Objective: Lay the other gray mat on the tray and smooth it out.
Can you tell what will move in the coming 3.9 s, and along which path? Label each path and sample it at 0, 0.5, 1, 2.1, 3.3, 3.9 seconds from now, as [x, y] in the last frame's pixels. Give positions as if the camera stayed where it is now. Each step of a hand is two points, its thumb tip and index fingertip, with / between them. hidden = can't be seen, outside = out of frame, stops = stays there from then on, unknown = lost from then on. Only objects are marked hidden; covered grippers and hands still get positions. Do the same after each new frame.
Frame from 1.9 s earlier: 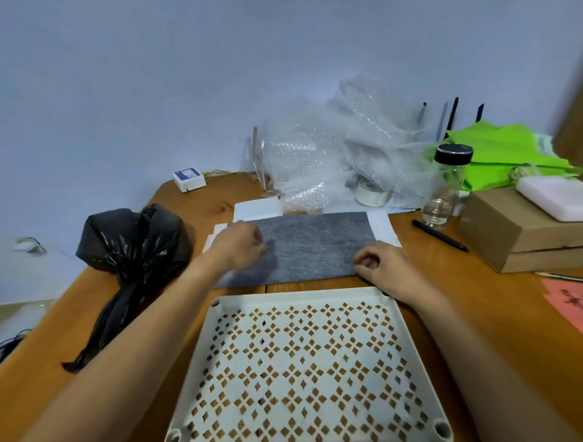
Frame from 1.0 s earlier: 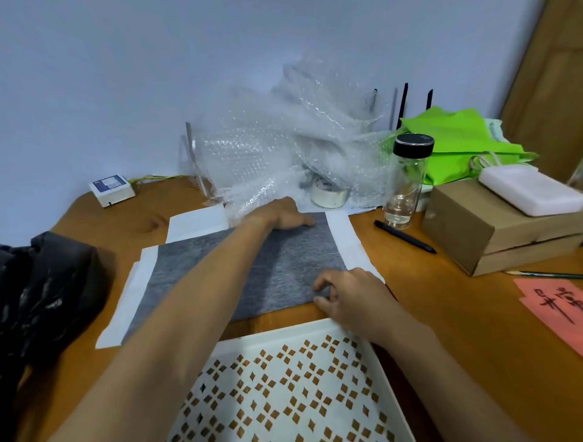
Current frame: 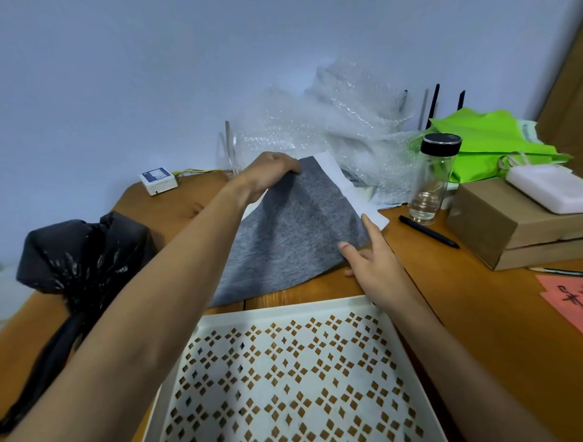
gray felt mat with white edge strips: [278, 242] [277, 247] [273, 246] [283, 264] stops
left hand: [300, 172]/[302, 173] [297, 181]/[315, 169] [292, 169]/[303, 165] [313, 188]/[315, 174] [200, 302]/[176, 308] [181, 301]/[180, 286]
right hand: [342, 240]/[365, 210] [341, 250]/[351, 217] [336, 249]/[343, 218] [358, 248]/[363, 243] [245, 241]/[246, 231] [225, 239]/[236, 233]

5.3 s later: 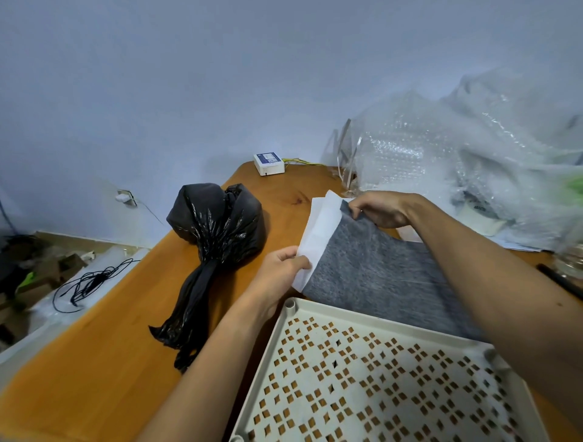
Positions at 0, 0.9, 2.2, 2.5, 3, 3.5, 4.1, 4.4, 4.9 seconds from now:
gray felt mat with white edge strips: [396, 276] [403, 272] [398, 273] [382, 272] [382, 274] [380, 272] [400, 232] [395, 296] [386, 385]
left hand: [311, 260]/[319, 259] [318, 269]/[325, 267] [330, 273]/[322, 277] [328, 235]/[322, 256] [334, 244]/[322, 254] [331, 234]/[321, 253] [323, 199]/[323, 219] [309, 254]/[315, 280] [295, 322]/[282, 325]
right hand: [355, 222]/[342, 228] [374, 210]/[353, 207] [346, 200]/[339, 211] [340, 217]/[322, 217] [448, 239]/[461, 243] [450, 269]/[459, 282] [507, 232]/[493, 235] [531, 294]/[504, 317] [522, 388]/outside

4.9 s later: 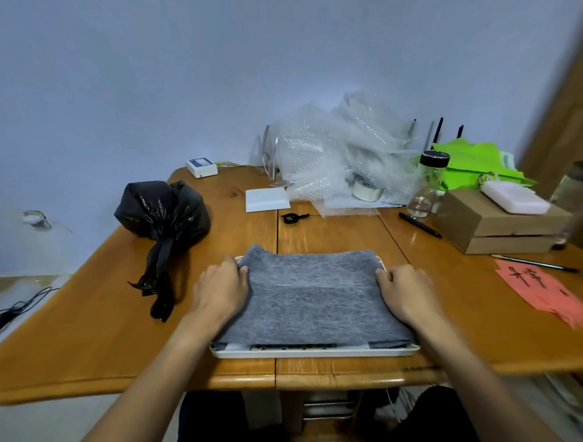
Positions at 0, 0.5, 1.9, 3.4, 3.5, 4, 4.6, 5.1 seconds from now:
gray felt mat with white edge strips: [312, 297] [310, 302] [306, 287] [309, 286] [309, 286] [310, 285] [308, 287] [306, 290]
left hand: [244, 263]/[235, 270] [242, 284]/[247, 265] [263, 274]/[266, 258] [261, 322]/[243, 304] [262, 323]/[244, 304] [259, 319]/[239, 307] [285, 304]/[264, 261] [298, 288]/[292, 257]
right hand: [380, 267]/[389, 296] [376, 280]/[385, 271] [347, 274]/[346, 261] [366, 294]/[391, 298] [375, 296]/[390, 300] [378, 296]/[387, 292] [343, 302]/[364, 320] [325, 278]/[330, 253]

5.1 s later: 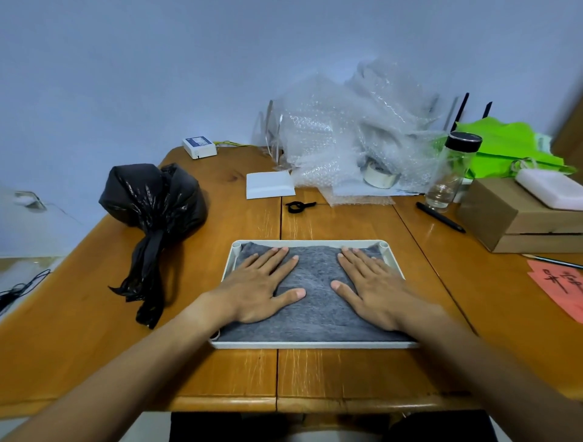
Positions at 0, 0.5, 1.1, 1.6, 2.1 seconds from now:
left hand: [303, 292]/[297, 254] [309, 291]/[292, 245] [292, 297]/[278, 252] [253, 337]/[261, 286] [249, 332]/[257, 288]
right hand: [335, 281]/[340, 249] [330, 273]/[332, 245] [339, 282]/[342, 255] [359, 338]/[373, 325] [372, 312]/[376, 305]

